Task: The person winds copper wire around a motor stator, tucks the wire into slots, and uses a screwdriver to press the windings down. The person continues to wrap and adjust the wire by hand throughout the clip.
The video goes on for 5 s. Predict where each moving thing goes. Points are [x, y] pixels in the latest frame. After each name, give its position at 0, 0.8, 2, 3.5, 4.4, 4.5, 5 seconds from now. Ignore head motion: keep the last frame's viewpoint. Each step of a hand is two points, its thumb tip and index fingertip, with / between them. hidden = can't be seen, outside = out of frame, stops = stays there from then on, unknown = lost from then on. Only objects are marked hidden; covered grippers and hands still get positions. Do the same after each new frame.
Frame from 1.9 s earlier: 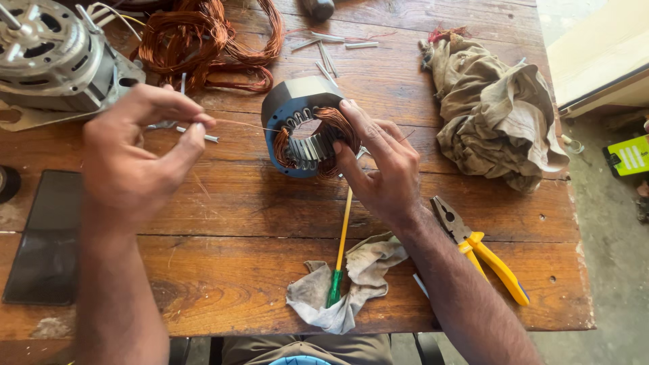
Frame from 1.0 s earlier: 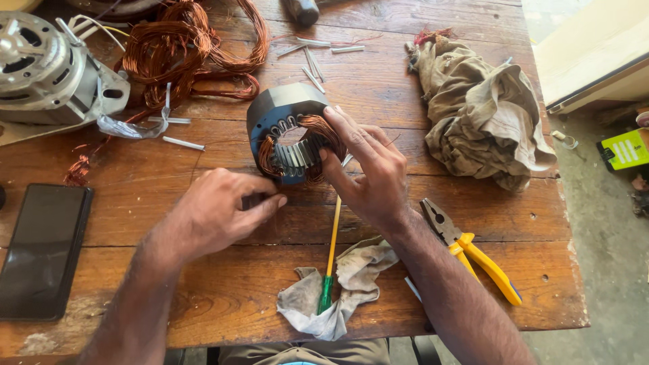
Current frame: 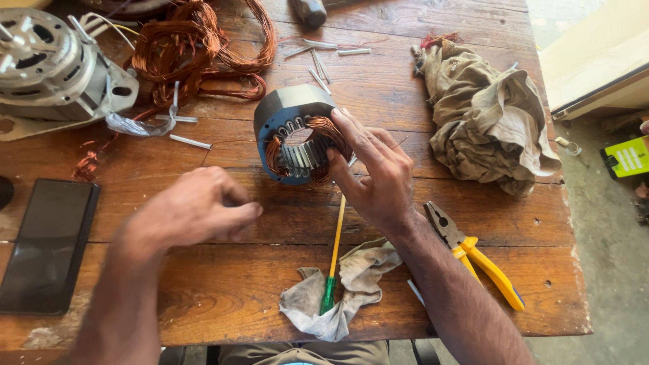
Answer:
motor stator with copper windings: [299, 134] [301, 137] [304, 138] [266, 186] [272, 182] [276, 174] [326, 138]
left hand: [262, 212]/[245, 230] [261, 160]/[287, 146] [267, 160]/[277, 168] [349, 151]/[362, 127] [302, 213]/[293, 173] [303, 202]/[299, 166] [328, 167]/[347, 125]
right hand: [334, 152]/[338, 111] [336, 152]/[337, 107] [335, 155]/[336, 110] [293, 184]/[277, 185] [302, 213]/[339, 166] [306, 208]/[347, 158] [330, 159]/[415, 104]

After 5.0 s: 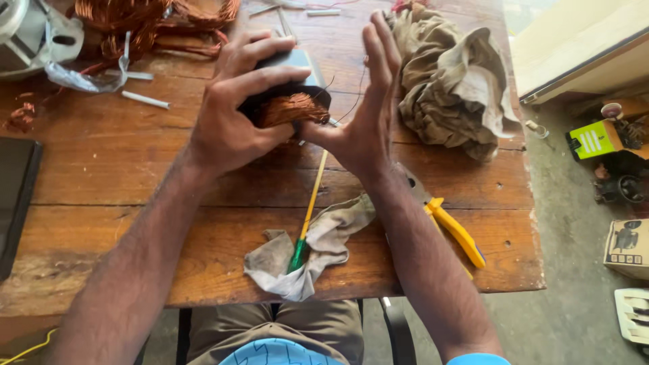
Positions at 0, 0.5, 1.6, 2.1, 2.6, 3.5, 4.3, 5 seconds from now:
motor stator with copper windings: [286, 86] [289, 99] [283, 101] [284, 102] [291, 98] [282, 95] [281, 98] [282, 107]
left hand: [290, 120]/[306, 71] [304, 125]/[306, 81] [277, 162]/[307, 116] [293, 160]/[288, 92] [291, 159]/[287, 84] [289, 143]/[234, 65] [259, 154]/[232, 87] [269, 163]/[249, 70]
right hand: [293, 113]/[372, 43] [292, 147]/[327, 60] [305, 155]/[295, 78] [288, 150]/[313, 56] [298, 141]/[320, 55] [298, 139]/[299, 107] [312, 101]/[345, 52] [344, 81]/[360, 49]

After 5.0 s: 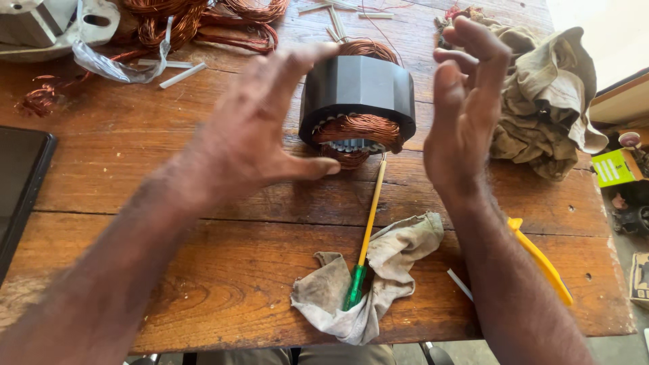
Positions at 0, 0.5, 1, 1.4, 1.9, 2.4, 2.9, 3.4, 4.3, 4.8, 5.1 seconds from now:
left hand: [329, 171]/[328, 53] [345, 162]/[313, 55] [359, 170]/[358, 158] [342, 160]/[338, 148] [345, 181]/[343, 147] [349, 182]/[350, 141] [357, 179]/[345, 141] [368, 177]/[349, 144] [358, 180]/[338, 149] [349, 171]/[342, 137] [356, 162]/[351, 139]
right hand: [448, 69]/[457, 35] [415, 93]/[417, 51] [414, 95]/[428, 46] [412, 92]/[425, 45] [410, 93]/[422, 48] [411, 95]/[420, 49] [412, 94]/[421, 49] [416, 92]/[420, 51] [416, 94]/[411, 55] [415, 94]/[408, 53] [415, 101]/[408, 52]

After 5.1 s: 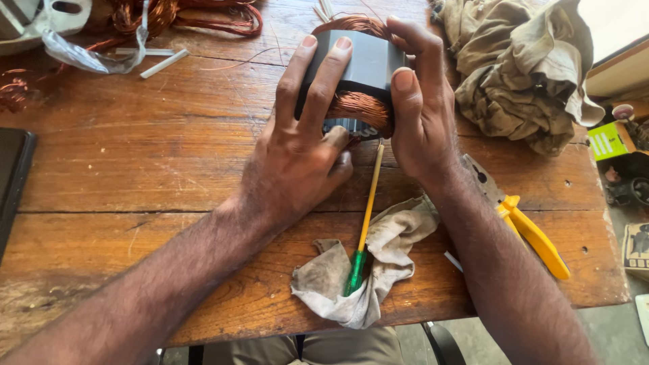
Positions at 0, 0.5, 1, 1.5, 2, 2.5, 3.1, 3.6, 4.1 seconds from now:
left hand: [351, 146]/[344, 123] [359, 138]/[341, 118] [350, 136]/[336, 115] [348, 135]/[330, 127] [359, 134]/[330, 122] [279, 42]/[276, 35] [338, 160]/[344, 38] [317, 150]/[332, 35] [320, 152]/[332, 39]
right hand: [409, 79]/[399, 27] [406, 73]/[396, 33] [405, 80]/[398, 42] [402, 80]/[396, 37] [399, 78]/[396, 45] [466, 42]/[436, 55] [496, 71]/[455, 76] [338, 143]/[353, 133] [346, 136]/[351, 127]

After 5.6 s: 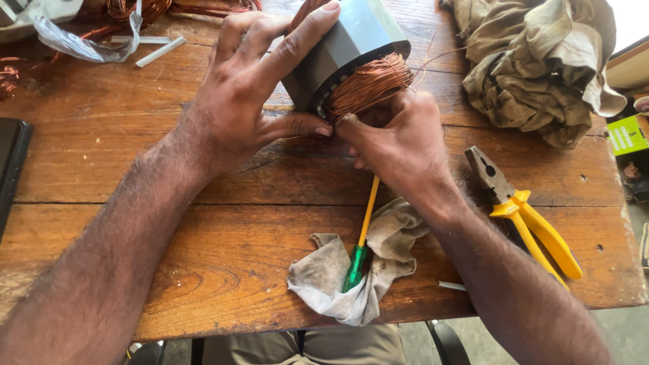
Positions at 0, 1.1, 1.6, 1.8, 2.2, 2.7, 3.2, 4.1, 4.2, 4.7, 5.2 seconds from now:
motor stator with copper windings: [347, 59] [346, 59] [349, 48] [355, 70] [355, 70] [343, 72] [352, 68] [350, 58] [349, 56] [346, 57] [328, 62]
white insulating strip: hidden [346, 126] [354, 146] [369, 137] [428, 161] [497, 286] [512, 280] [184, 46] [183, 54] stops
white insulating strip: [454, 286] [454, 286] [454, 286] [454, 286] [454, 286] [454, 286] [563, 294] [166, 52] stops
left hand: [326, 141]/[322, 21] [322, 140]/[324, 18] [350, 143]/[345, 105] [341, 134]/[339, 118] [360, 164]/[374, 141] [453, 296]/[463, 278] [469, 285]/[474, 274] [177, 72]/[159, 27] [176, 67]/[161, 33] [318, 156]/[282, 48] [310, 161]/[277, 34]
right hand: [343, 120]/[345, 115] [357, 137]/[365, 144] [382, 156]/[381, 160] [387, 151]/[387, 150] [421, 114]/[400, 126] [419, 86]/[409, 100] [422, 93]/[413, 106] [411, 90]/[399, 104] [410, 90]/[398, 107] [409, 89]/[401, 98] [389, 93]/[386, 95]

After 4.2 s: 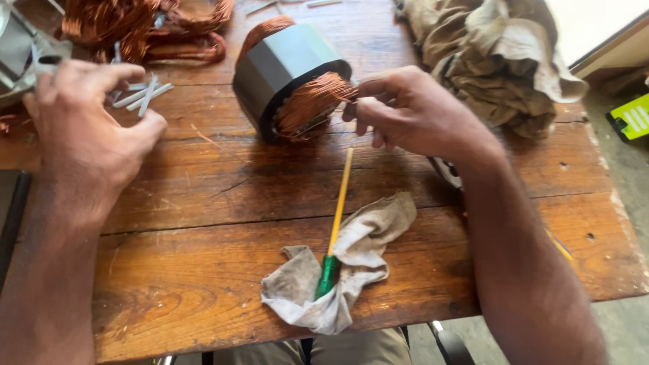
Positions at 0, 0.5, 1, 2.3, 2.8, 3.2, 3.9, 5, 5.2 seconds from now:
motor stator with copper windings: [294, 79] [292, 81] [267, 88] [300, 80] [297, 79] [293, 81] [288, 83] [288, 71] [294, 83]
left hand: [149, 108]/[133, 82] [270, 174]/[210, 84] [270, 178]/[204, 73] [263, 155]/[222, 76] [270, 158]/[269, 132] [331, 249]/[353, 236] [297, 151]/[266, 86] [310, 120]/[302, 81] [292, 113]/[283, 84]
right hand: [357, 103]/[353, 119] [358, 101]/[354, 111] [333, 109]/[333, 110] [355, 94]/[357, 106] [355, 94]/[352, 110] [354, 90]/[349, 104] [352, 104]/[339, 62] [312, 102]/[321, 47] [331, 122]/[336, 48]

